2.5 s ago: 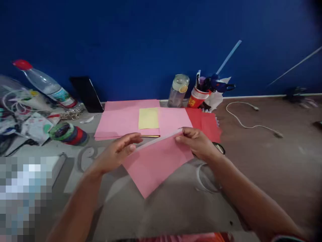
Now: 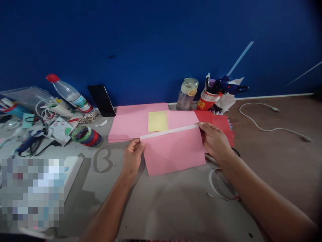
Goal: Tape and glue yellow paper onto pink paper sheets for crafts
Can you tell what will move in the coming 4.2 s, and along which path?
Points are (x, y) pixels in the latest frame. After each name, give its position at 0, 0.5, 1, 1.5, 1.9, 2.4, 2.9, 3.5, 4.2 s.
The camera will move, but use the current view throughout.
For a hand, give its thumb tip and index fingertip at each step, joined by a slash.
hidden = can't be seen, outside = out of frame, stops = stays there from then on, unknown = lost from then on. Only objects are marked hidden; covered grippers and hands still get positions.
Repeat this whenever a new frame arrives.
pink paper sheet with white tape along one edge: (174, 150) (171, 152) (170, 153) (170, 152) (170, 152) (170, 152) (170, 154) (170, 155) (169, 157)
right hand: (198, 123)/(199, 125) (194, 138)/(191, 135) (147, 143)/(142, 146) (147, 141)/(143, 145) stops

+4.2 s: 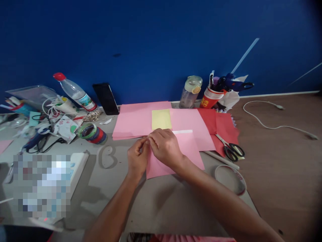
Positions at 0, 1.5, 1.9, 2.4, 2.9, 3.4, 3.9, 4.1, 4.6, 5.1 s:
pink paper sheet with white tape along one edge: (174, 153) (170, 155) (165, 153) (164, 152) (165, 151) (161, 154) (161, 152) (161, 150) (161, 149) (157, 151)
left hand: (148, 141)/(151, 138) (145, 140)/(148, 139) (144, 140)/(143, 141) (142, 140)/(140, 142) (142, 139)/(141, 140) (142, 139)/(139, 141) (140, 138)/(137, 140) (139, 138)/(137, 140) (141, 139)/(141, 140) (138, 138)/(138, 139)
right hand: (152, 137)/(150, 142) (157, 136)/(156, 138) (160, 133)/(159, 134) (163, 128)/(166, 128) (149, 138)/(152, 133) (158, 129)/(163, 132) (161, 127)/(164, 127) (154, 135)/(152, 135) (151, 139)/(149, 139) (151, 142)/(145, 128)

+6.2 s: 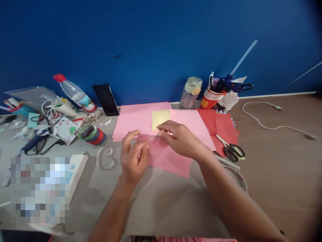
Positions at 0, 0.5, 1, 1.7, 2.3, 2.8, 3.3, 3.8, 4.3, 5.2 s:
pink paper sheet with white tape along one edge: (166, 155) (171, 158) (178, 165) (176, 163) (186, 174) (182, 173) (179, 178) stops
left hand: (145, 146)/(147, 145) (158, 153)/(166, 157) (157, 153)/(161, 154) (149, 136)/(150, 140) (151, 154)/(153, 157) (150, 160)/(153, 162) (148, 158)/(151, 162) (149, 157)/(150, 163) (148, 157)/(150, 160) (150, 155)/(148, 160)
right hand: (159, 132)/(156, 129) (164, 140)/(166, 147) (162, 134)/(160, 141) (176, 142)/(174, 144) (179, 152)/(174, 152) (168, 173)/(161, 164) (164, 177)/(160, 160) stops

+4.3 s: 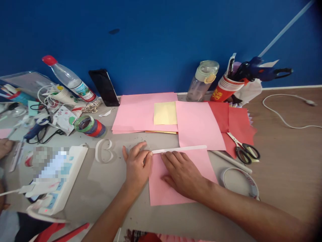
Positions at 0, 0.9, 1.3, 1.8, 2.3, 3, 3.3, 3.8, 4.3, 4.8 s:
left hand: (148, 152)/(151, 156) (151, 151)/(149, 156) (150, 151)/(150, 157) (148, 152)/(149, 158) (149, 152)/(148, 157) (148, 152)/(146, 157) (148, 151)/(147, 156) (141, 149)/(140, 152) (163, 176)/(161, 154) (147, 162)/(150, 152)

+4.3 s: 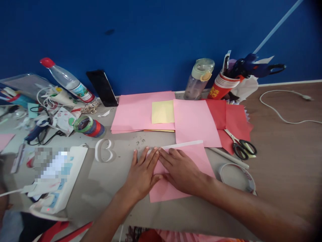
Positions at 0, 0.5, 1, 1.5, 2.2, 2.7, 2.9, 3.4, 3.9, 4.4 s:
pink paper sheet with white tape along one edge: (180, 170) (178, 169) (178, 169) (178, 171) (181, 176) (183, 178) (181, 177) (179, 177) stops
left hand: (162, 174)/(159, 152) (145, 160)/(148, 150) (147, 161)/(149, 154) (151, 163)/(152, 153) (148, 158)/(147, 155) (149, 160)/(150, 161) (149, 159)/(150, 162) (159, 159)/(163, 150) (157, 151)/(157, 147) (157, 155)/(155, 144)
right hand: (162, 173)/(157, 154) (163, 173)/(159, 156) (161, 173)/(158, 155) (162, 173)/(158, 156) (163, 180)/(159, 161) (164, 183)/(160, 163) (169, 182)/(161, 164) (182, 178)/(172, 163) (230, 113)/(216, 121) (164, 151)/(155, 145)

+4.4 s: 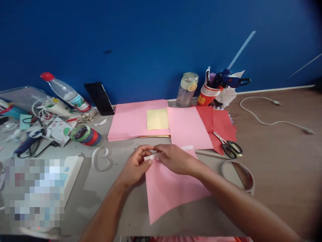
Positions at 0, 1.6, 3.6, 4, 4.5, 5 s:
pink paper sheet with white tape along one edge: (174, 181) (159, 167) (145, 159) (145, 160) (148, 159) (149, 158)
left hand: (153, 159)/(152, 149) (134, 146)/(132, 147) unknown
right hand: (160, 156)/(151, 150) (175, 135)/(171, 130) (143, 153)/(144, 138) (143, 153)/(144, 138) (145, 159)/(141, 153) (146, 156)/(142, 152)

